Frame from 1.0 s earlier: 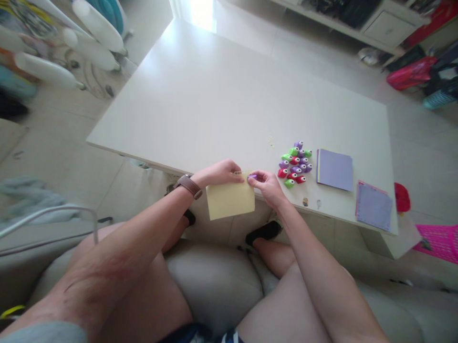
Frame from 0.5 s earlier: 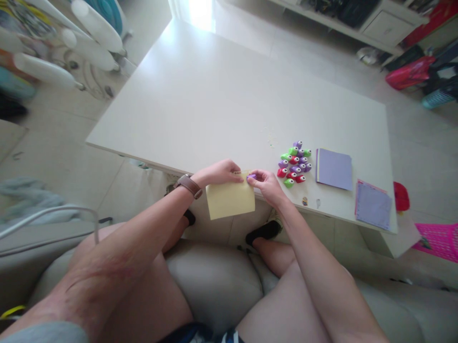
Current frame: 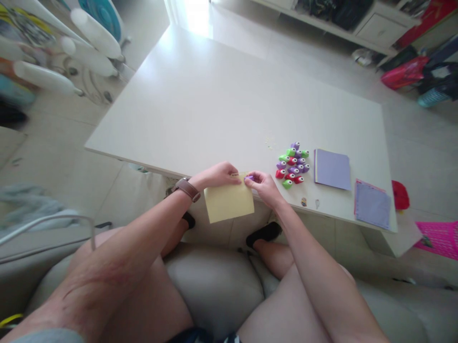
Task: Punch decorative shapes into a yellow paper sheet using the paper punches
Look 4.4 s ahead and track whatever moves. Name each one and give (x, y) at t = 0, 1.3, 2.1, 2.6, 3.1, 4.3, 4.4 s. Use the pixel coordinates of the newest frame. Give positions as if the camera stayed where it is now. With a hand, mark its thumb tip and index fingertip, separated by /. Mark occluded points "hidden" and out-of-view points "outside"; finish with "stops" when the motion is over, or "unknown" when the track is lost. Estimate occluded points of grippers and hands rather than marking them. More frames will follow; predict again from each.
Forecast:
yellow paper sheet: (229, 201) (223, 193) (218, 183) (219, 181) (221, 176) (224, 170) (224, 170)
purple paper punch: (250, 178) (262, 172) (256, 184) (267, 175) (260, 176) (263, 176) (264, 175)
red paper punch: (280, 176) (280, 176) (280, 176) (273, 174) (266, 171) hidden hidden
left hand: (241, 182)/(233, 185) (231, 174)/(226, 177) (235, 188)/(234, 186) (239, 192)/(237, 177) (241, 189)/(239, 173) stops
right hand: (243, 180)/(245, 179) (262, 167)/(260, 169) (254, 187)/(251, 176) (260, 177)/(259, 168) (257, 178)/(262, 168) (265, 178)/(258, 177) (266, 178)/(261, 176)

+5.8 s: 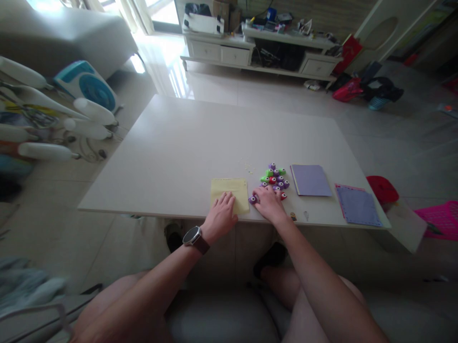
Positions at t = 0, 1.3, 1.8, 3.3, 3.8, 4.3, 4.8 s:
purple paper punch: (253, 200) (241, 194) stops
left hand: (234, 215)/(235, 198) (248, 201)/(243, 195) (247, 201)/(243, 195) (241, 192)/(243, 195) stops
right hand: (256, 200)/(253, 198) (244, 191)/(243, 191) (243, 192)/(242, 192) stops

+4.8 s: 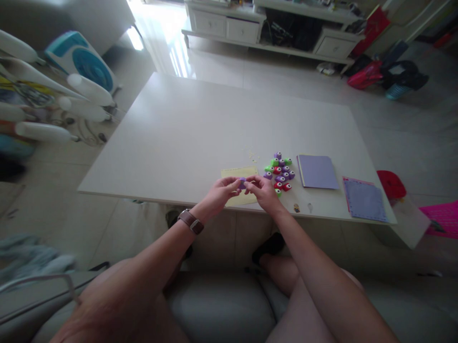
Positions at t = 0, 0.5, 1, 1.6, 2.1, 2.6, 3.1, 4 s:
purple paper punch: (242, 183) (242, 183) (243, 180) (244, 178) (245, 180) (205, 173) (197, 174) (193, 154)
left hand: (245, 180)/(245, 183) (244, 181)/(243, 184) (245, 185)/(241, 178) (242, 182)/(243, 177) (243, 184)/(244, 177) (210, 179)/(212, 173) (198, 177)/(199, 171) (213, 177)/(212, 174)
right hand: (243, 183)/(243, 183) (242, 184)/(243, 184) (245, 186)/(242, 178) (245, 183)/(245, 175) (245, 183)/(243, 178) (252, 184)/(248, 175) (257, 185)/(249, 182) (277, 178)/(274, 178)

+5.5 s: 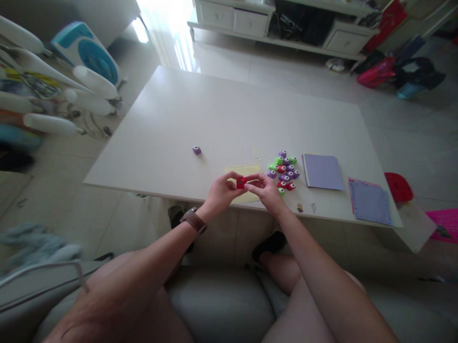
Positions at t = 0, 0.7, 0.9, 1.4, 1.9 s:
left hand: (249, 190)/(242, 182) (246, 179)/(245, 180) (248, 178)/(248, 182) (247, 182)/(247, 185) (248, 184)/(245, 187)

